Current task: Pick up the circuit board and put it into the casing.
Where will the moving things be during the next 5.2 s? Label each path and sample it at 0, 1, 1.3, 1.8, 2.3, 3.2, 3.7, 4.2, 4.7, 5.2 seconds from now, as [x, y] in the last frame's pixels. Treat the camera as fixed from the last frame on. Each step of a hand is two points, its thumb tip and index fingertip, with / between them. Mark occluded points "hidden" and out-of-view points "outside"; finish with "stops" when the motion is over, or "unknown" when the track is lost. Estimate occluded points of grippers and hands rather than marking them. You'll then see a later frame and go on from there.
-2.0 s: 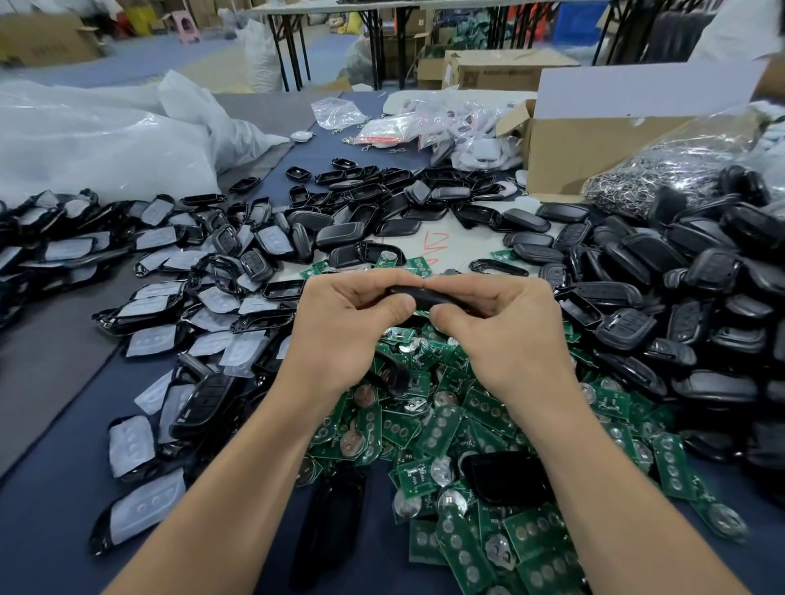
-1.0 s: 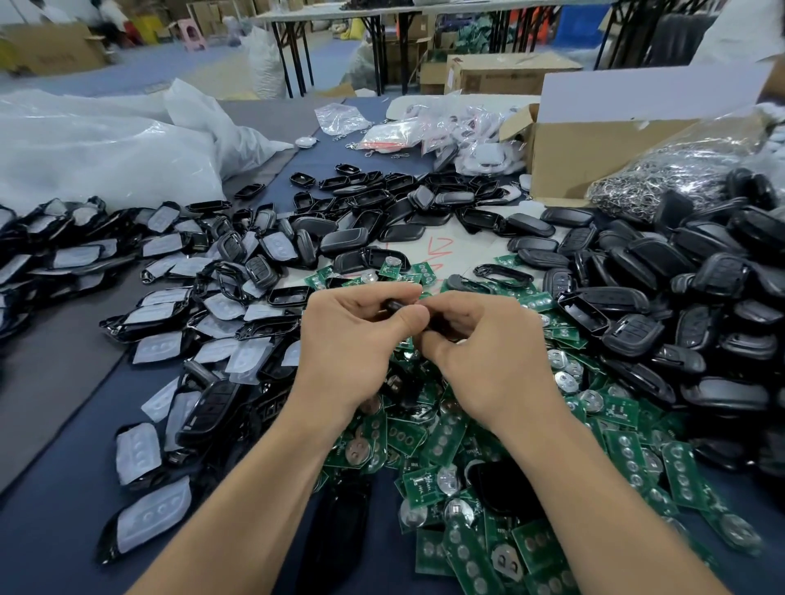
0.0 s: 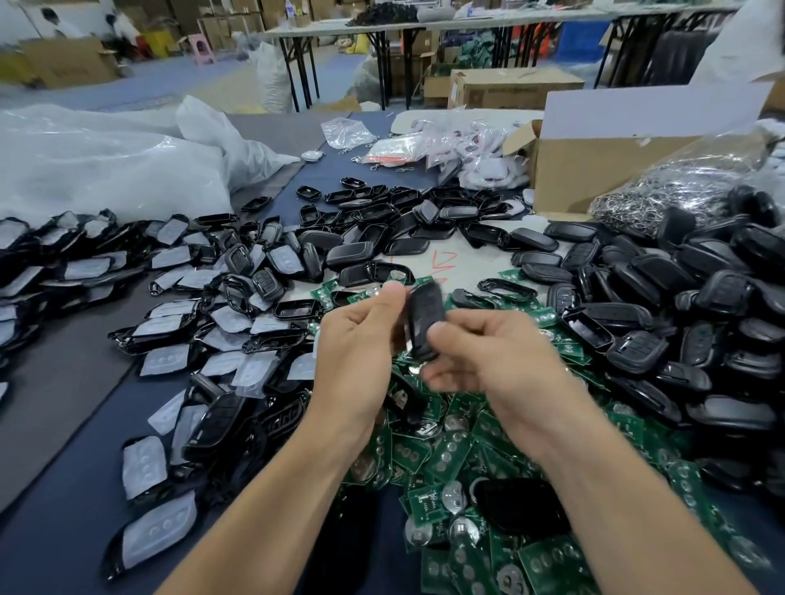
assembled black key fob: [424, 319] [675, 324] stops
black plastic trim ring: [473, 299] [444, 304] [421, 324] [350, 317] [396, 275] hidden hidden hidden hidden hidden
black key fob casing: hidden hidden hidden hidden hidden [397, 332] [389, 307] [400, 309] [418, 312] [425, 311]
green circuit board: hidden hidden hidden hidden hidden hidden [450, 314] [446, 311] [435, 314] [432, 321]
left hand: [394, 276]/[433, 304] [413, 312]/[413, 270] [429, 337]/[429, 283] [349, 291]/[354, 292] [380, 266]/[368, 216] [390, 316]/[397, 308] [395, 310]/[391, 279] [405, 317]/[391, 286] [401, 337]/[423, 291] [405, 337]/[421, 302]
right hand: [425, 329]/[419, 322] [455, 290]/[430, 292] [434, 304]/[426, 294] [458, 330]/[455, 307] [455, 326]/[454, 300] [447, 324]/[451, 301] [447, 315]/[449, 309] [460, 299]/[462, 292] [447, 313]/[460, 305] [437, 319]/[456, 316]

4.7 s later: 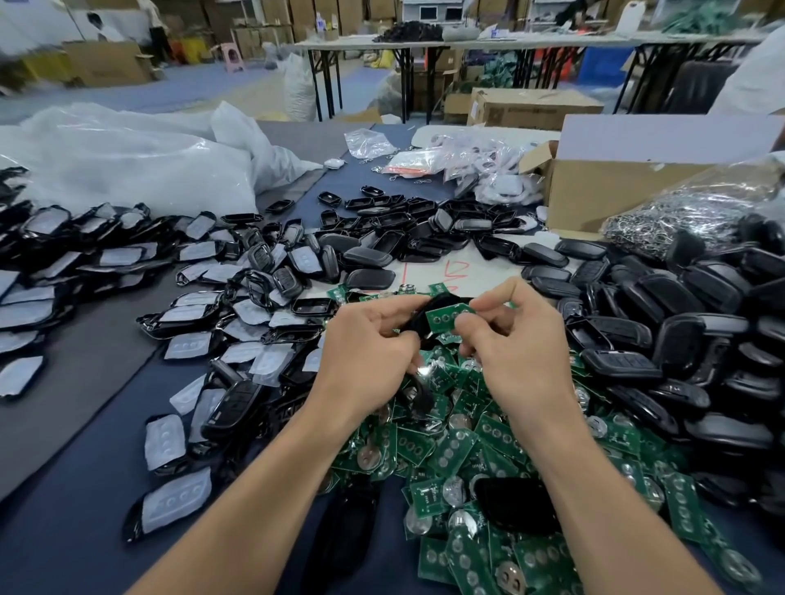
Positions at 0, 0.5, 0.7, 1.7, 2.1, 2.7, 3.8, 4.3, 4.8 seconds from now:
black key fob casing: [429, 315] [437, 315] [439, 316] [435, 321] [432, 321] [146, 263] [166, 244] [236, 250] [388, 299]
green circuit board: [446, 318] [442, 324] [441, 329] [437, 327] [436, 322] [143, 259] [166, 243] [236, 249] [387, 293]
black fob cover with button pad: hidden hidden hidden hidden hidden hidden hidden [315, 283] [429, 313]
left hand: [412, 338]/[436, 296] [416, 338]/[433, 306] [418, 339]/[438, 311] [424, 338]/[444, 311] [432, 331]/[445, 311] [179, 268]/[171, 263] [195, 257]/[192, 248] [257, 267]/[257, 258] [406, 316]/[401, 321]
right hand: [457, 317]/[470, 310] [448, 323]/[466, 320] [445, 328]/[463, 326] [441, 325]/[449, 326] [439, 324]/[447, 299] [286, 312]/[273, 311] [259, 300]/[263, 288] [329, 288]/[314, 265] [435, 322]/[440, 303]

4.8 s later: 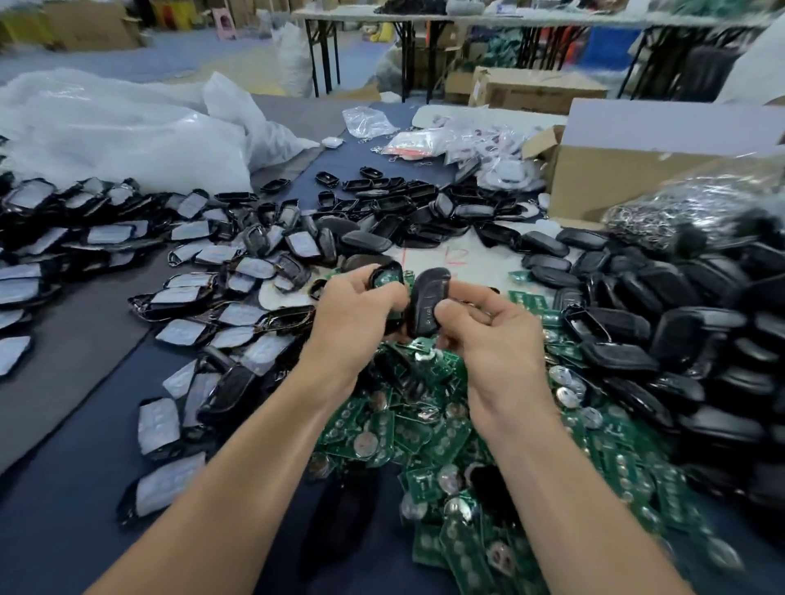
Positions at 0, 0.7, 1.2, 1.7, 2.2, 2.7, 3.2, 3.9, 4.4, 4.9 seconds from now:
black key fob casing: [386, 285] [385, 292] [369, 284] [376, 293] [419, 296] [424, 300] [425, 322] [422, 313] [429, 313] [440, 320]
green circuit board: [386, 278] [386, 294] [369, 281] [376, 293] [422, 293] hidden hidden hidden hidden hidden
black fob cover with button pad: [428, 301] [439, 286] [425, 314] [455, 288] [442, 292] [433, 300] [430, 322] [429, 312] [433, 311] [442, 319]
left hand: [405, 303]/[400, 308] [423, 310]/[403, 317] [414, 290]/[370, 332] [374, 274]/[410, 287] [422, 290]/[434, 272] [423, 311]/[434, 270] [434, 345]/[438, 298] [426, 328]/[428, 296] [436, 338]/[430, 289] [420, 302]/[427, 291]
right hand: [434, 310]/[440, 291] [463, 294]/[497, 231] [409, 334]/[420, 294] [459, 301]/[463, 306] [419, 321]/[436, 293] [411, 330]/[432, 293] [406, 368]/[421, 326] [416, 350]/[419, 307] [417, 354]/[424, 312] [438, 337]/[426, 293]

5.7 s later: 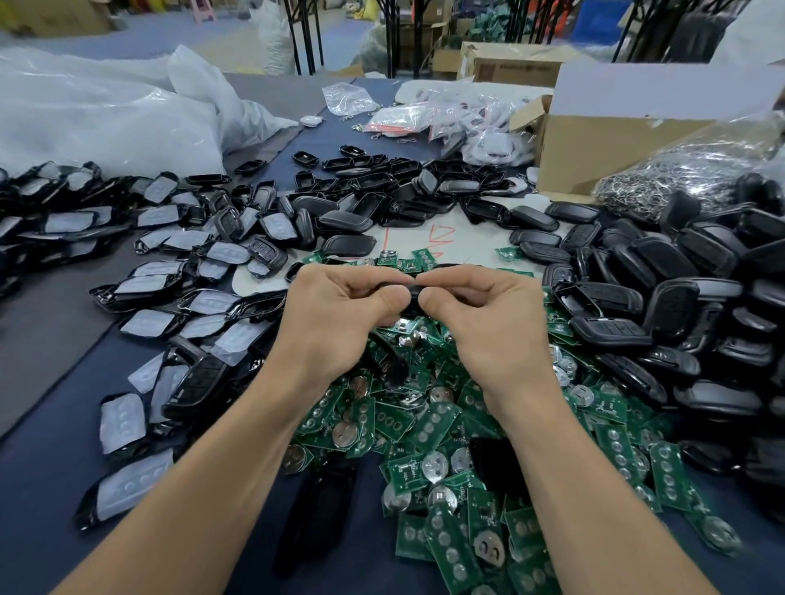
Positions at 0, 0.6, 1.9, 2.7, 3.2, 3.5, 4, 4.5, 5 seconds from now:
black key fob casing: [411, 296] [402, 280] hidden hidden hidden hidden hidden hidden hidden
black fob cover with button pad: [413, 292] [411, 277] [723, 273] stops
black key fob casing: [348, 245] [348, 245] [348, 245] [360, 238] [363, 243] [366, 296] [387, 278] [400, 287] [404, 290]
green circuit board: hidden hidden hidden [440, 293] [482, 277] [487, 267] [435, 272] stops
left hand: [402, 291]/[408, 275] [392, 246]/[430, 268] [376, 293]/[384, 248] [357, 235]/[374, 195] [363, 235]/[368, 217] [371, 285]/[376, 265] [392, 272]/[389, 248] [391, 286]/[411, 278] [386, 259]/[409, 282]
right hand: [419, 296]/[416, 279] [393, 302]/[394, 297] [425, 317]/[417, 314] [465, 282]/[473, 325] [463, 288]/[474, 298] [469, 292]/[476, 283] [439, 282]/[441, 267] [441, 277]/[441, 275] [447, 277]/[462, 272]

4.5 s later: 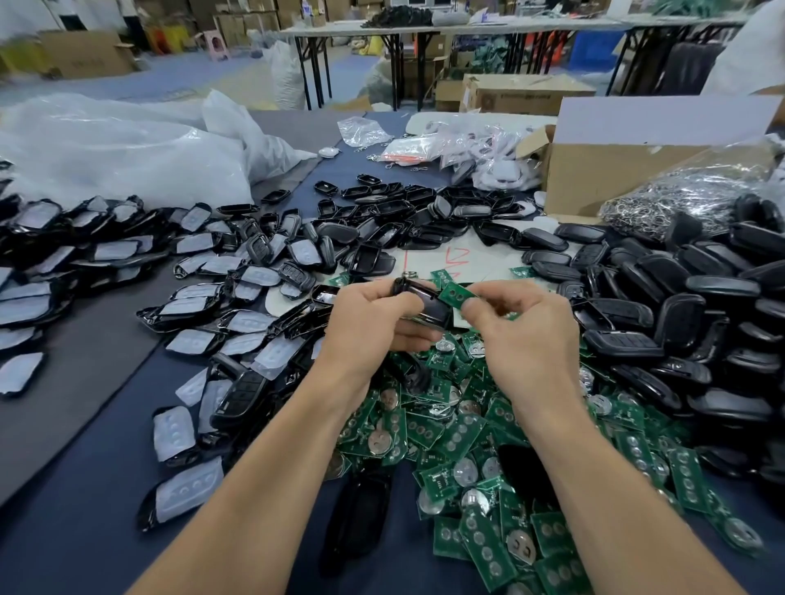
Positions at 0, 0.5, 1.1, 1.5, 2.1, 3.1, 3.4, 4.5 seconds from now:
black key fob casing: [423, 305] [427, 307] [433, 310] [452, 301] [428, 296] [443, 302] [448, 308] [450, 304]
green circuit board: [451, 291] [456, 288] [447, 304] [464, 300] [451, 299] [450, 302] [451, 308] [449, 311]
left hand: [416, 304]/[435, 297] [411, 280]/[432, 300] [432, 280]/[445, 279] [424, 294]/[445, 276] [408, 284]/[410, 276] [430, 300]/[427, 288] [431, 307]/[432, 295] [441, 308]/[436, 291]
right hand: [463, 295]/[464, 293] [469, 295]/[483, 291] [457, 301]/[466, 300] [478, 296]/[485, 298] [466, 291]/[473, 292] [465, 293]/[474, 297] [461, 301]/[477, 306] [454, 296]/[476, 299]

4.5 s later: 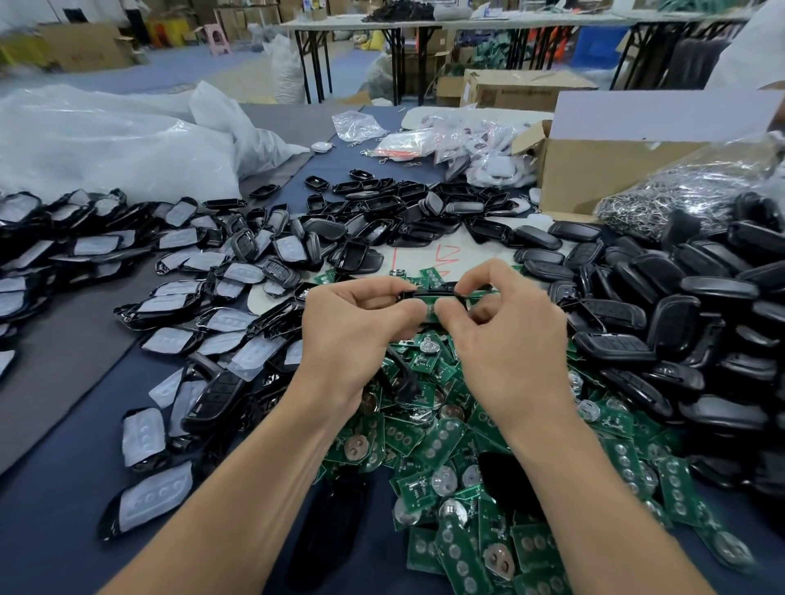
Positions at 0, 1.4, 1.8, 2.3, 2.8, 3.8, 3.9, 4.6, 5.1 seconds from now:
black key fob casing: [432, 304] [177, 222] [142, 222] [145, 228] [150, 228] [402, 317] [403, 315] stops
green circuit board: [432, 312] [173, 211] [139, 214] [140, 220] [145, 220] [402, 316] [403, 314] [398, 299] [398, 313]
black fob cover with button pad: hidden hidden hidden hidden [220, 317] [454, 310] [446, 318] [438, 310] [454, 298]
left hand: [424, 308]/[418, 291] [187, 234]/[193, 231] [155, 234]/[160, 231] [160, 240]/[164, 237] [166, 239]/[171, 239] [399, 319]/[413, 312] [401, 318]/[415, 315] [429, 316]/[438, 300] [410, 288]/[444, 297]
right hand: [437, 297]/[460, 299] [268, 357]/[245, 351] [299, 328]/[278, 338] [249, 335]/[220, 336] [247, 316]/[240, 328] [478, 312]/[449, 300] [469, 317]/[439, 306] [458, 307]/[446, 274] [453, 311]/[438, 283]

